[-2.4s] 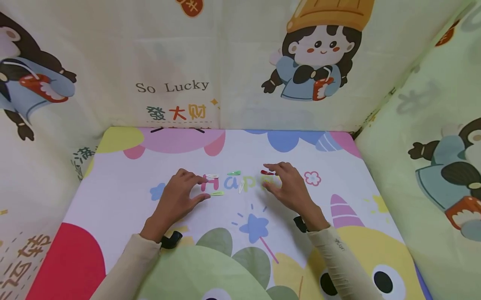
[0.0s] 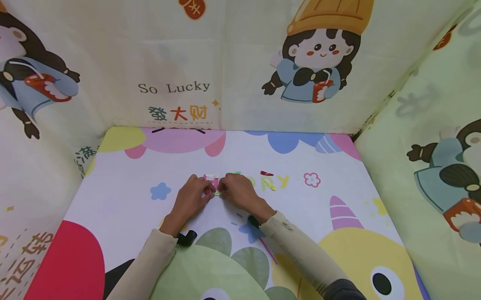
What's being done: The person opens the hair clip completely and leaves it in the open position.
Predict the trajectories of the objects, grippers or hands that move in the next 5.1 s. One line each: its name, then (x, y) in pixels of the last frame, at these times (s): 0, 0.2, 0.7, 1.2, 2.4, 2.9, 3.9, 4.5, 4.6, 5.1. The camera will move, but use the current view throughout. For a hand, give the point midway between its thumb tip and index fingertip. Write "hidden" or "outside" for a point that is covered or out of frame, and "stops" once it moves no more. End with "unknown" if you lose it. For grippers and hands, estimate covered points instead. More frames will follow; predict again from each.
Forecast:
left hand: (211, 195) (211, 195) (211, 192) (211, 191) (213, 186) (213, 186) (209, 184) (210, 191) stops
right hand: (219, 195) (220, 194) (219, 191) (220, 191) (223, 186) (222, 185) (219, 183) (220, 187) (220, 190) (219, 195)

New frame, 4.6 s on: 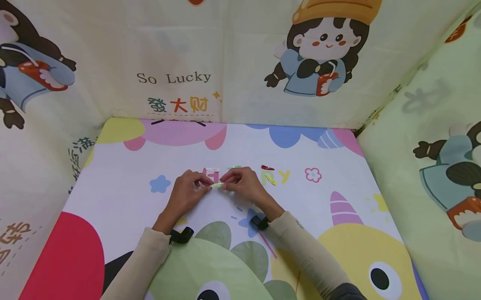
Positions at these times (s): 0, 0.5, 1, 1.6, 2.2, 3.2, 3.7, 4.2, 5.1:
left hand: (210, 187) (209, 189) (208, 188) (202, 173) (206, 168) (205, 166) (206, 167) stops
right hand: (220, 185) (219, 189) (218, 188) (220, 173) (215, 171) stops

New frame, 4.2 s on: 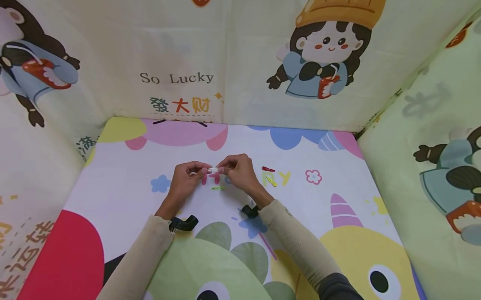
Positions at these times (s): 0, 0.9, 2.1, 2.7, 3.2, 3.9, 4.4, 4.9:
left hand: (207, 169) (209, 169) (210, 167) (230, 167) (230, 169) (233, 157) (230, 160) (229, 161)
right hand: (217, 168) (218, 170) (227, 165) (242, 167) (240, 169) (240, 159) (239, 160) (237, 162)

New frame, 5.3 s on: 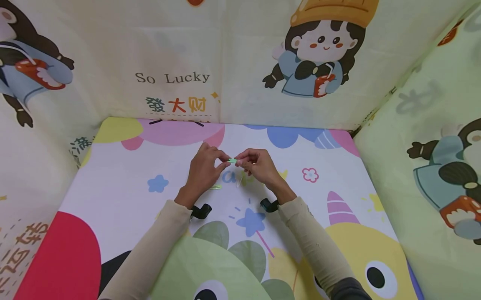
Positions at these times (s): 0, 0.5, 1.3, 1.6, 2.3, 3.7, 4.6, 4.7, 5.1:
white hair clip: (239, 181) (239, 181) (239, 181) (239, 181) (236, 174) (233, 170) (237, 177) stops
left hand: (228, 162) (229, 168) (229, 169) (226, 168) (232, 173) (230, 168) (232, 177) stops
right hand: (235, 163) (236, 167) (239, 170) (239, 176) (241, 170) (236, 170) (238, 178) stops

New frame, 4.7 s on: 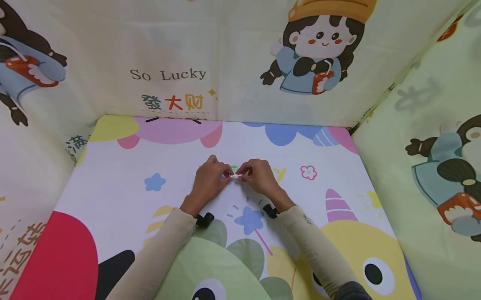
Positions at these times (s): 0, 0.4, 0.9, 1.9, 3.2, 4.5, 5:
red hair clip: hidden (267, 167) (267, 167) (263, 166) (265, 163) (265, 156) (265, 155)
left hand: (231, 177) (231, 179) (231, 180) (252, 168) (264, 162) (261, 155) (262, 155)
right hand: (237, 177) (237, 179) (237, 181) (268, 166) (268, 164) (269, 156) (268, 155)

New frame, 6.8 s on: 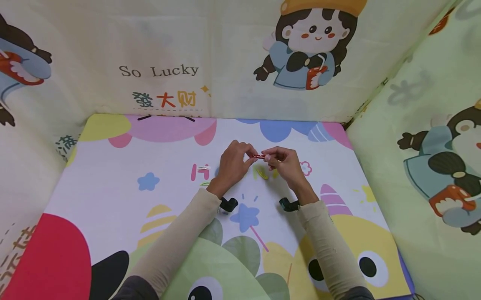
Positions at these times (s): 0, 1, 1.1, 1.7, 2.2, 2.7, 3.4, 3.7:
left hand: (257, 157) (252, 161) (252, 162) (253, 162) (259, 170) (259, 172) (260, 166) (261, 166)
right hand: (263, 156) (260, 163) (260, 163) (265, 170) (265, 177) (265, 174) stops

